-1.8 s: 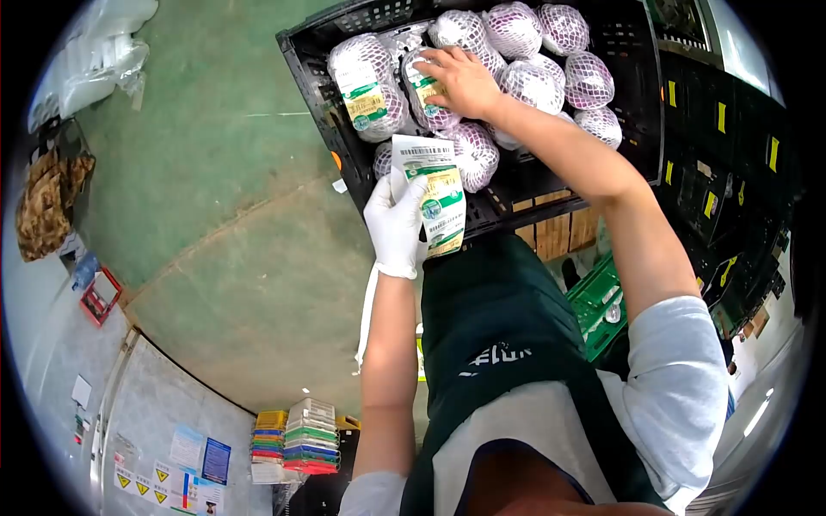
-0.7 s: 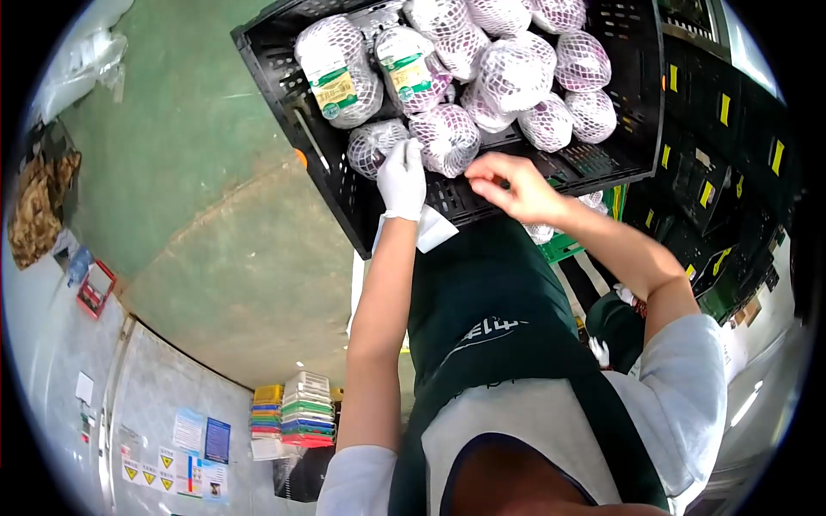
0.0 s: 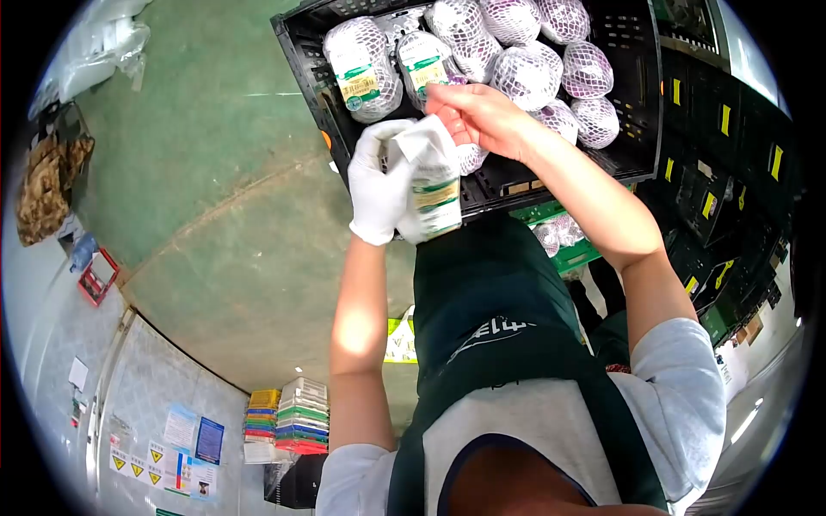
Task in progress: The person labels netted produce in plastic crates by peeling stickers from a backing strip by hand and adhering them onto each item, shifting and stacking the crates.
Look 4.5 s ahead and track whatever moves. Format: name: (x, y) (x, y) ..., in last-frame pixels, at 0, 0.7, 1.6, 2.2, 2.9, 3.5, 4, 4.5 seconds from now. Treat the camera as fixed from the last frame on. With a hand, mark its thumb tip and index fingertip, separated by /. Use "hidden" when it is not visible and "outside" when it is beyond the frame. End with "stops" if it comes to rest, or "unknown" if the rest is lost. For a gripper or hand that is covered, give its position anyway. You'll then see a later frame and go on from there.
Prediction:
long label backing strip: (431, 181) (452, 189) (489, 153) (508, 127) (553, 124) (586, 150) (554, 161) (553, 109)
green and yellow sticker: hidden (444, 146) (472, 31) stops
green and yellow sticker: hidden hidden (478, 106) (516, 13) (561, 17) stops
green and yellow sticker: hidden hidden hidden hidden hidden (604, 100) (605, 69) (603, 76)
left hand: (424, 152)/(407, 128) (438, 130)/(434, 136) (477, 100)/(468, 106) (512, 88)/(507, 76) (555, 91)/(547, 92) (593, 95)/(588, 91) (547, 135)/(556, 129) (536, 65)/(537, 25)
right hand: (429, 98)/(423, 114) (466, 141)/(464, 131) (518, 78)/(510, 68) (539, 8)/outside (588, 19)/(612, 1) (609, 107)/(607, 103) (594, 82)/(609, 48) (577, 160)/(565, 148)

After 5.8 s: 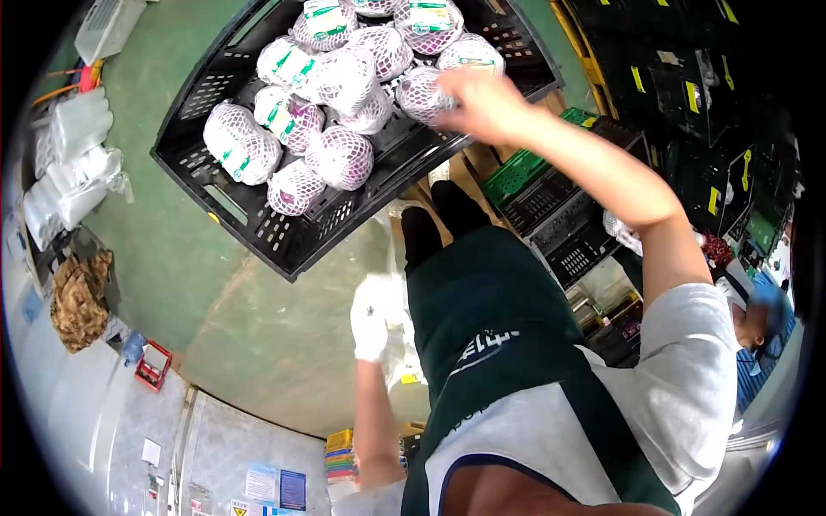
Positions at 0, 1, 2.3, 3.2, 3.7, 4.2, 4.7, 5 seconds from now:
long label backing strip: (395, 303) (393, 195) (383, 142) (394, 242) (403, 267) (365, 273) (357, 287) (342, 291)
green and yellow sticker: hidden hidden hidden (413, 227) (369, 122) (362, 124) stops
green and yellow sticker: hidden hidden hidden hidden hidden hidden (299, 220) (314, 198)
left hand: (384, 313)/(377, 300) (386, 178)/(376, 156) (353, 111)/(350, 88) (389, 216)/(385, 219) (405, 273)/(401, 267) (360, 263)/(351, 250) (349, 288)/(344, 280) (340, 304)/(339, 299)
right hand: (445, 124)/(438, 91) (424, 107)/(407, 77) (387, 61)/(365, 37) (406, 209)/(409, 201) (364, 114)/(349, 92) (367, 205)/(358, 192) (302, 184)/(299, 179) (324, 184)/(297, 171)

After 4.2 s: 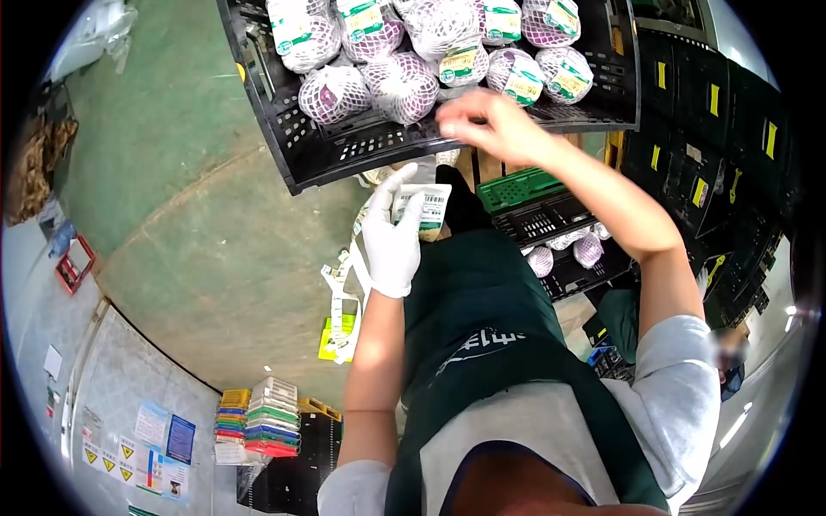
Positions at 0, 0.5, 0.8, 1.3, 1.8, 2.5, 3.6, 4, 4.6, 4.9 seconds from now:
long label backing strip: (423, 209) (395, 224) (364, 225) (311, 229) (312, 262) (527, 222) (614, 194) (621, 219) (607, 215) (628, 181)
black plastic crate of netted produce: (568, 245) (568, 245) (568, 245) (568, 245) (568, 245) (568, 245) (581, 228) (546, 207) (538, 199) (547, 204)
green and yellow sticker: hidden (378, 111) (383, 104) (360, 96) (360, 96) hidden hidden hidden hidden hidden
green and yellow sticker: hidden hidden hidden (326, 231) (315, 105) hidden hidden hidden hidden hidden
left hand: (424, 195)/(417, 176) (387, 222)/(379, 211) (356, 240)/(354, 234) (323, 228)/(320, 218) (281, 286)/(277, 276) (544, 201)/(537, 185) (645, 192)/(644, 178) (620, 235)/(616, 225) (619, 219)/(618, 209) (661, 176)/(660, 165)
right hand: (454, 137)/(445, 120) (394, 77)/(394, 70) (391, 99)/(371, 69) (331, 205)/(330, 193) (323, 102)/(305, 78) (509, 294)/(507, 292) (516, 271)/(510, 271) (500, 264)/(495, 265) (491, 262)/(485, 265) (506, 266)/(494, 269)

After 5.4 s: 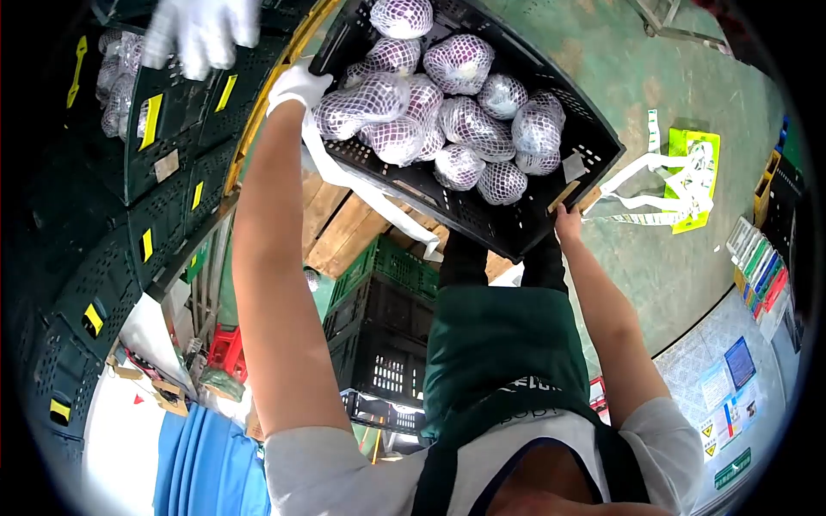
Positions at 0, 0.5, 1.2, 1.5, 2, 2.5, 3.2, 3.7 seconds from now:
long label backing strip: (348, 183) (336, 223) (557, 458) (566, 436) (563, 424) (565, 453) (609, 421) (607, 431)
black plastic crate of netted produce: (458, 123) (465, 156) (510, 366) (472, 395) (460, 401) (472, 420) (462, 371) (476, 441)
left hand: (326, 77)/(308, 72) (321, 152)/(306, 153) (513, 456)/(511, 450) (524, 446)/(523, 443) (534, 430)/(534, 425) (531, 454)/(534, 452) (576, 432)/(585, 424) (573, 442)/(578, 433)
right hand: (559, 202)/(564, 203) (608, 187)/(608, 200) (627, 322)/(654, 311) (364, 415)/(382, 398) (333, 458)/(303, 437) (351, 467)/(328, 445) outside (405, 478)/(345, 487)

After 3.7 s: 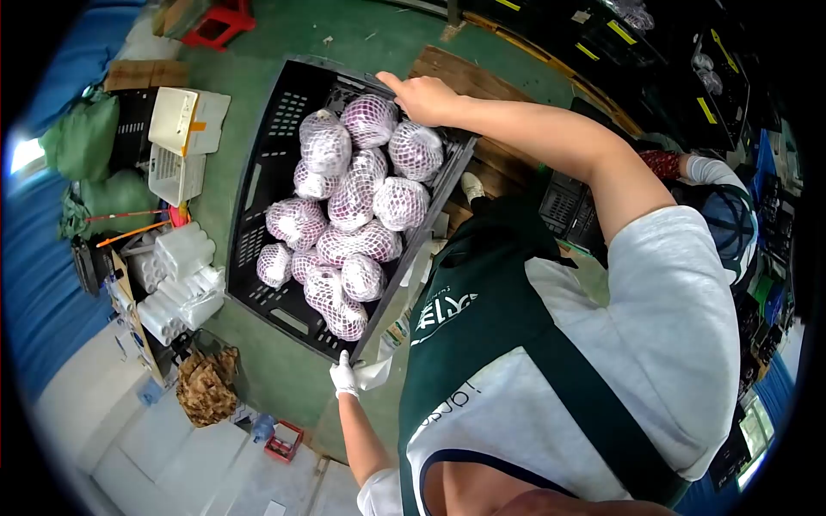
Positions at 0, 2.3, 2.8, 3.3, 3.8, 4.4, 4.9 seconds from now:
long label backing strip: (372, 374) (390, 429) (362, 361) (434, 403) (443, 392) (477, 391) (474, 400)
black plastic crate of netted produce: (346, 209) (318, 230) stops
left hand: (343, 350)/(348, 353) (438, 410)/(434, 404) (497, 359)/(502, 346) (460, 369)/(453, 361) (464, 387)/(463, 384) (478, 388)/(478, 386) (485, 402)/(485, 395)
right hand: (407, 103)/(381, 76) (142, 467)/(140, 462) (194, 505)/(185, 507) outside/(161, 515) (272, 430)/(261, 435) (460, 397)/(461, 391) (455, 404)/(457, 394)

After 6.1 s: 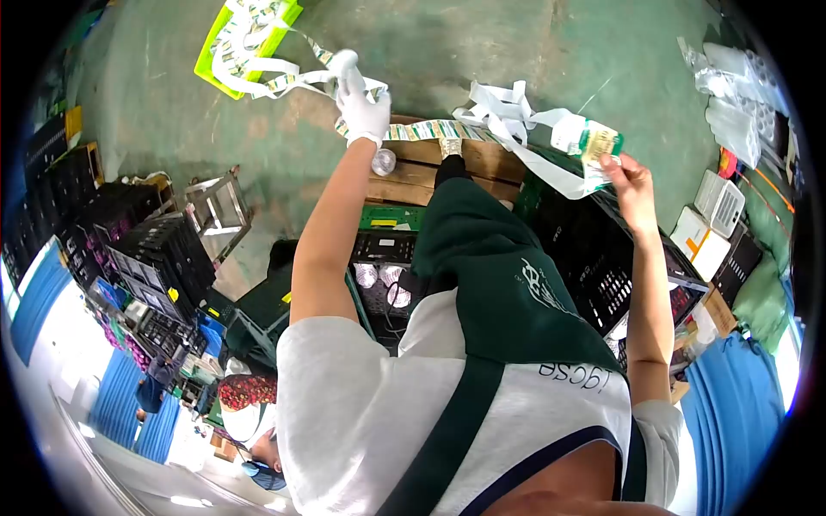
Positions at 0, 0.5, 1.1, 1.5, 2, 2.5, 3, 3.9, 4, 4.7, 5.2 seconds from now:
long label backing strip: (497, 135) (567, 201) (631, 314) (751, 389) (674, 328) (694, 325) (698, 349) (672, 354) (673, 363) (658, 363) (634, 369)
green and yellow sticker: (591, 139) (603, 190) (681, 292) (688, 343) (680, 283) stops
green and yellow sticker: hidden hidden hidden hidden hidden hidden hidden (661, 373) (665, 376) (654, 336) (654, 336)
left hand: (386, 93)/(353, 70) (552, 186)/(563, 161) (620, 330)/(619, 325) unknown
right hand: (602, 159)/(595, 159) (621, 222)/(616, 209) (679, 324)/(672, 312) (685, 361)/(678, 359) (679, 294)/(681, 303) (696, 318)/(693, 310) (677, 359)/(680, 347) (658, 373)/(659, 371) (661, 375)/(663, 371) (657, 340)/(658, 330) (651, 366)/(652, 365)

